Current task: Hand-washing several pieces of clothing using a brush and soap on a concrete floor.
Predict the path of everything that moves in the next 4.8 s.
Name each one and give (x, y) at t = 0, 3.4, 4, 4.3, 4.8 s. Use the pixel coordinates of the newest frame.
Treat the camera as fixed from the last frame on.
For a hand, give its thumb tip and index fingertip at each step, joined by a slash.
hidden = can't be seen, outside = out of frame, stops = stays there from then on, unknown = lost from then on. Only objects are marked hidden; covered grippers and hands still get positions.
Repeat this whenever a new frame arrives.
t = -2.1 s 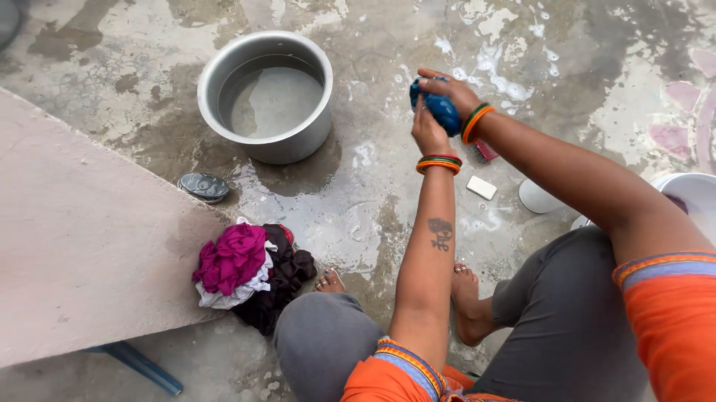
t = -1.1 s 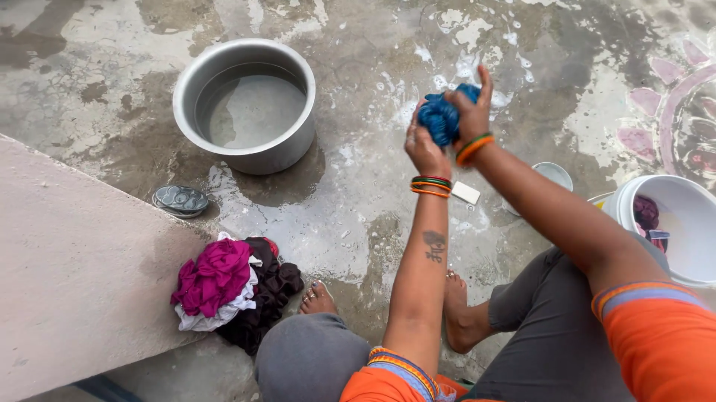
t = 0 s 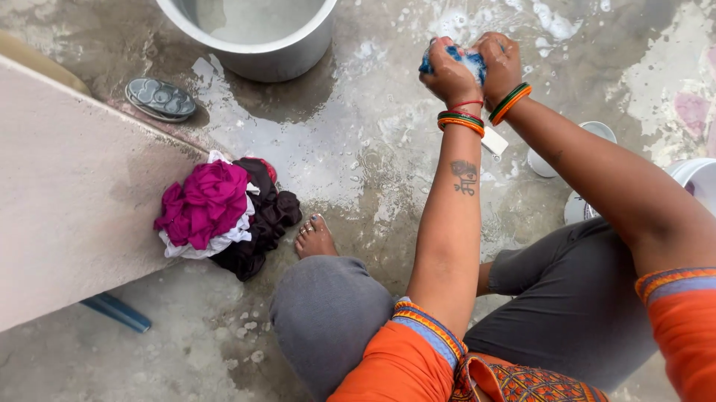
pink shirt: hidden (655, 234) (628, 242) (709, 221) outside
left hand: (436, 38)/(453, 41) (289, 67)/(297, 40) (375, 142)/(381, 121) (409, 136)/(414, 114) (433, 129)/(440, 103)
right hand: (473, 54)/(476, 56) (660, 234)/(659, 225) (628, 239)/(637, 242) outside outside

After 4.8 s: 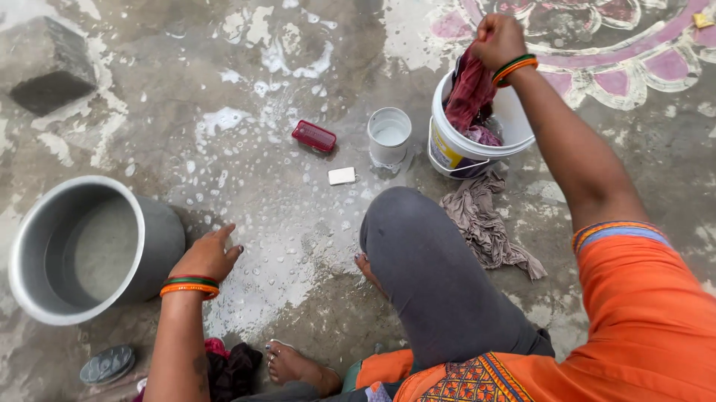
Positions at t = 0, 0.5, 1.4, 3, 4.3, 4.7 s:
pink shirt: (470, 89) (317, 128) (290, 220) (245, 152) (297, 204) (302, 212)
white soap bar: (342, 175) (342, 175) (342, 175) (342, 175) (321, 202) (279, 198)
red scrub brush: (314, 137) (335, 138) (361, 138) stops
left hand: (239, 249)/(231, 225) (246, 230)/(236, 214) (269, 210)/(267, 207) (221, 186)/(216, 179) (337, 261)/(326, 245) (340, 268)/(328, 251)
right hand: (472, 49)/(479, 46) (316, 110)/(321, 101) (350, 159)/(345, 145) (306, 123)/(305, 122) (329, 210)/(319, 200) (290, 215)/(276, 216)

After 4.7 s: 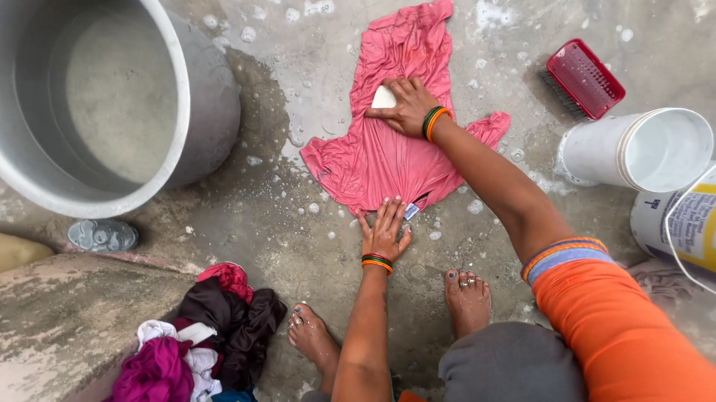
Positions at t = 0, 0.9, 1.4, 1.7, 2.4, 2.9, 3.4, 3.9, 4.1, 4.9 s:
pink shirt: (403, 128) (403, 129) (410, 126) (404, 127) (410, 132) (410, 132) (398, 136) (395, 130) (412, 121) (378, 134)
white soap bar: (385, 98) (411, 72) (347, 162) (435, 70) (543, 190) (544, 205) stops
red scrub brush: (584, 79) (584, 79) (584, 79) (584, 79) (584, 79) (579, 85) (407, 72) (374, 69) (419, 168) (483, 143)
left hand: (408, 230)/(405, 201) (410, 226)/(408, 202) (407, 232)/(405, 209) (409, 230)/(406, 207) (410, 225)/(406, 203) (410, 228)/(405, 207) (407, 229)/(401, 213) (409, 227)/(403, 212) (408, 226)/(408, 211) (441, 142)/(419, 114)
right hand: (383, 121)/(364, 111) (404, 87)/(406, 68) (351, 185)/(334, 175) (423, 85)/(418, 64) (524, 176)/(530, 162) (545, 96)/(571, 54) (398, 99)/(376, 80) (366, 101)/(346, 79) (405, 169)/(379, 161) (483, 123)/(485, 110)

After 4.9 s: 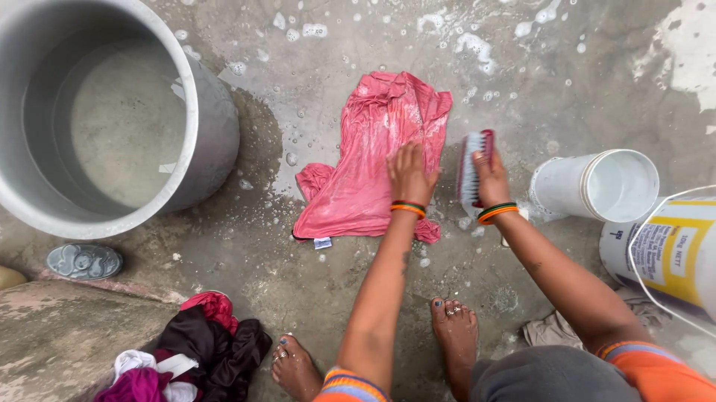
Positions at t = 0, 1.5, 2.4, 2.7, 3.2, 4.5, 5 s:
pink shirt: (375, 160) (384, 184) (385, 56) outside (405, 132) (421, 151) (420, 149)
red scrub brush: (475, 170) (436, 206) (492, 144) (492, 147) (479, 149) (479, 168) (490, 155)
left hand: (434, 170)/(414, 143) (432, 250)/(427, 233) outside outside (413, 215)/(397, 186) (416, 197)/(408, 190) (411, 175)/(404, 170)
right hand: (473, 153)/(475, 142) (415, 203)/(397, 185) (468, 156)/(472, 124) (465, 159)/(471, 124) (454, 163)/(457, 131) (455, 179)/(455, 150) (469, 168)/(473, 137)

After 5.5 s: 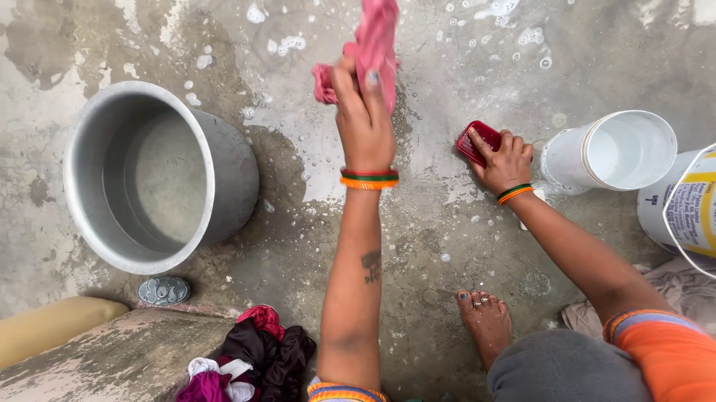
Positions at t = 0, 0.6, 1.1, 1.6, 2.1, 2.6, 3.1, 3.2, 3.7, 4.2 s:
pink shirt: (373, 50) (402, 145) (405, 139) (402, 148) (410, 136) (404, 139) (403, 144) (401, 143) (416, 128) (394, 207)
red scrub brush: (486, 145) (410, 188) (409, 156) (394, 126) (437, 97) (398, 169) (409, 115) (397, 79) (499, 128) (499, 128)
left hand: (369, 84)/(362, 73) (443, 242)/(439, 215) (443, 239)/(441, 213) (446, 230)/(441, 213) (403, 145)/(400, 145) (448, 226)/(431, 203) (447, 216)/(432, 202) (439, 191)/(424, 186) (434, 141)/(430, 148) (363, 206)/(361, 212)
right hand: (473, 161)/(469, 129) (413, 207)/(390, 186) (410, 184)/(388, 162) (395, 150)/(378, 124) (438, 114)/(434, 80) (408, 180)/(383, 158) (410, 142)/(392, 114) (396, 99)/(390, 69) (457, 134)/(469, 96) (396, 139)/(395, 134)

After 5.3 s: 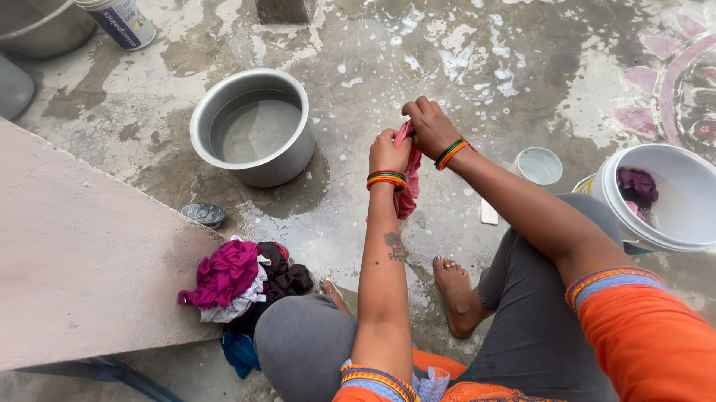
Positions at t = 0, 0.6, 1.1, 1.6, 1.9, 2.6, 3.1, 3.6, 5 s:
pink shirt: (409, 168) (376, 171) (384, 142) (394, 156) (403, 138) (413, 162) (412, 178) (412, 172) (405, 165)
left hand: (407, 138)/(401, 136) (399, 125)/(391, 127) (421, 123)/(411, 122) (367, 133)/(365, 134) (408, 155)/(398, 155) (382, 176)/(383, 173) (393, 149)/(389, 142) (400, 136)/(401, 145) (386, 142)/(385, 141)
right hand: (412, 126)/(405, 113) (404, 130)/(399, 133) (386, 144)/(378, 142) (396, 117)/(392, 127) (407, 106)/(404, 110) (439, 101)/(441, 102) (406, 145)/(402, 145) (417, 136)/(424, 134) (416, 128)/(408, 134)

